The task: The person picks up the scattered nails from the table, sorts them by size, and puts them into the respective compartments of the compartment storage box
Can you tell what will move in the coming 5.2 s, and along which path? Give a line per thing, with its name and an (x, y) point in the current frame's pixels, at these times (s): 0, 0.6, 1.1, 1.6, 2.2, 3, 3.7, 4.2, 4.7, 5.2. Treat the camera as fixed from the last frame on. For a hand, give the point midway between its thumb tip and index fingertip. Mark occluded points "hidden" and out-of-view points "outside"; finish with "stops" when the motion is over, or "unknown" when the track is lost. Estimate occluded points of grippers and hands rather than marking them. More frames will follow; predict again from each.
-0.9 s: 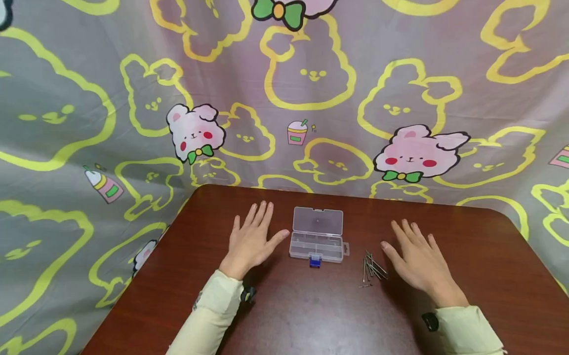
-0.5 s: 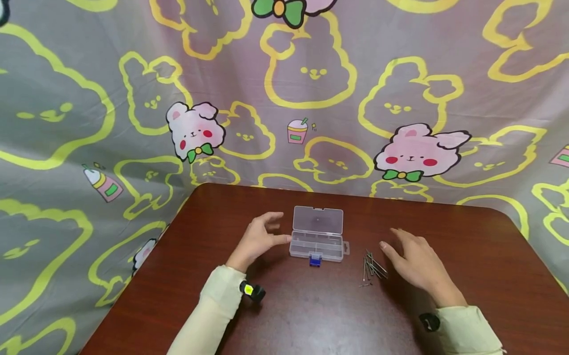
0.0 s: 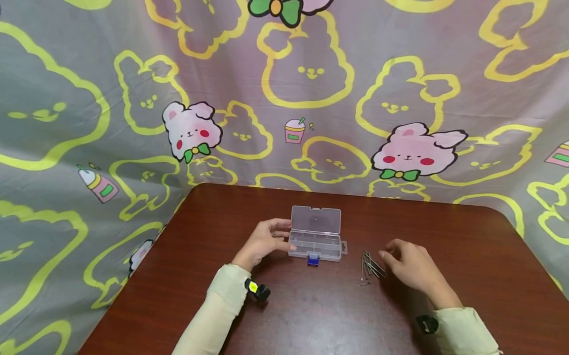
long silver nail: (376, 265) (376, 265) (376, 265) (377, 265) (377, 263) (374, 250) (363, 252) (354, 249) (342, 247) (324, 249)
right hand: (383, 252) (383, 270) (384, 277) (384, 278) (385, 272) (381, 259) (372, 254) (362, 251) (351, 250) (334, 246)

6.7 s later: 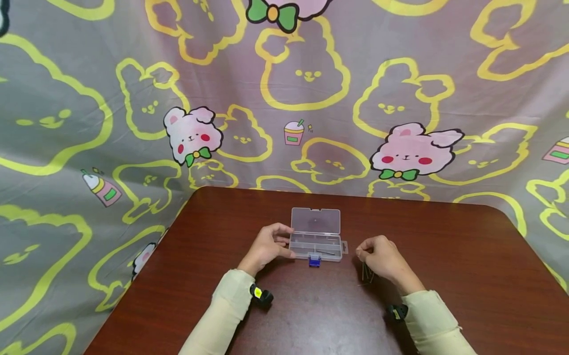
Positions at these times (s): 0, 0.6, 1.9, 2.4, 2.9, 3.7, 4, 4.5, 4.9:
long silver nail: hidden hidden (373, 265) (372, 260) (360, 257) (342, 249) (334, 248) (323, 251) (325, 253)
right hand: (357, 255) (369, 265) (379, 276) (379, 270) (369, 261) (350, 251) (343, 249) (331, 248) (330, 249)

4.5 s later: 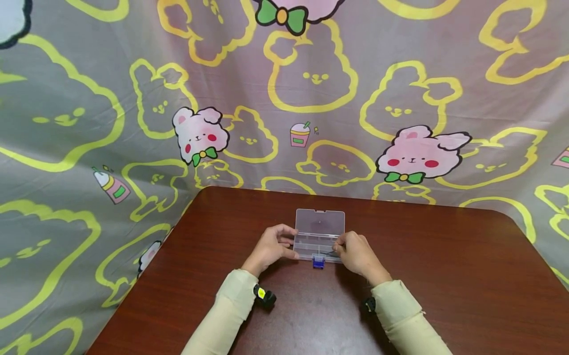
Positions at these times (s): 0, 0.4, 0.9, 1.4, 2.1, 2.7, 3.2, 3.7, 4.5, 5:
long silver nail: hidden hidden hidden hidden (380, 265) (379, 265) (379, 265) (382, 265) (374, 254) (361, 249)
right hand: (336, 250) (335, 251) (343, 248) (359, 253) (380, 259) (384, 271) (389, 273) (390, 270) (382, 257) (368, 251)

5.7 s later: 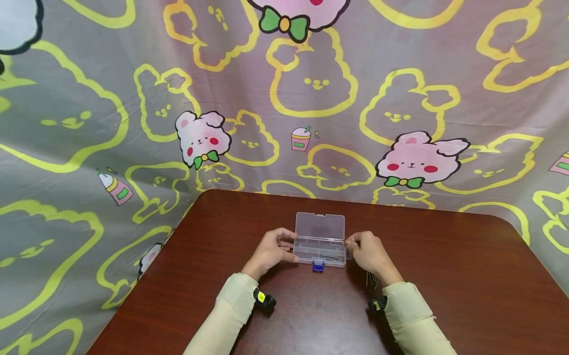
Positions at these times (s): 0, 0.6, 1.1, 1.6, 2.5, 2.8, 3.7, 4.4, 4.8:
long silver nail: (338, 242) (321, 242) (323, 249) (323, 249) (323, 249) (323, 249) hidden hidden hidden
long silver nail: hidden hidden hidden hidden (376, 275) (376, 275) (376, 283) (367, 271) (358, 255)
right hand: (347, 245) (332, 242) (329, 238) (348, 242) (375, 266) (382, 276) (383, 287) (376, 269) (365, 254)

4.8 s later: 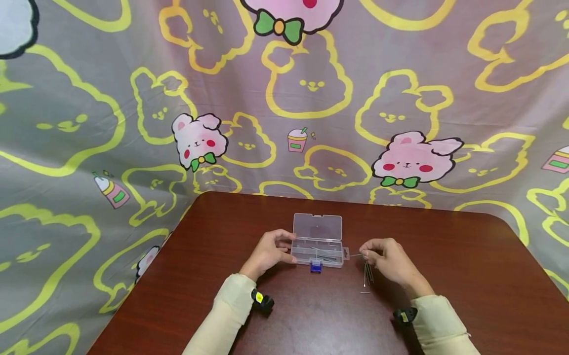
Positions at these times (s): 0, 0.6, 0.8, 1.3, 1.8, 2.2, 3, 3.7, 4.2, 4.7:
long silver nail: (355, 255) (339, 253) (334, 253) (327, 256) stops
short silver nail: hidden hidden hidden hidden hidden hidden hidden (371, 259) (361, 244) (334, 243)
right hand: (362, 253) (347, 251) (342, 250) (332, 253) (342, 247) (355, 250) (374, 258) (378, 267) (366, 244) (339, 245)

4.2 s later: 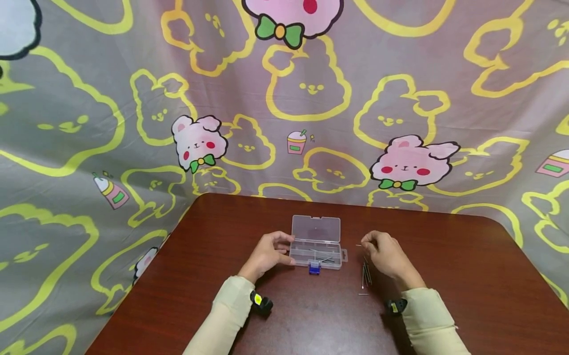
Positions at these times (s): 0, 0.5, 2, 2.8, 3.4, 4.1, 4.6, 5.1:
short silver nail: (359, 246) (333, 245) (319, 246) hidden hidden hidden hidden hidden
short silver nail: hidden hidden hidden hidden (367, 259) (364, 246) (345, 246) (313, 252)
right hand: (364, 246) (338, 247) (320, 247) (360, 254) (372, 264) (369, 250) (349, 247) (317, 253)

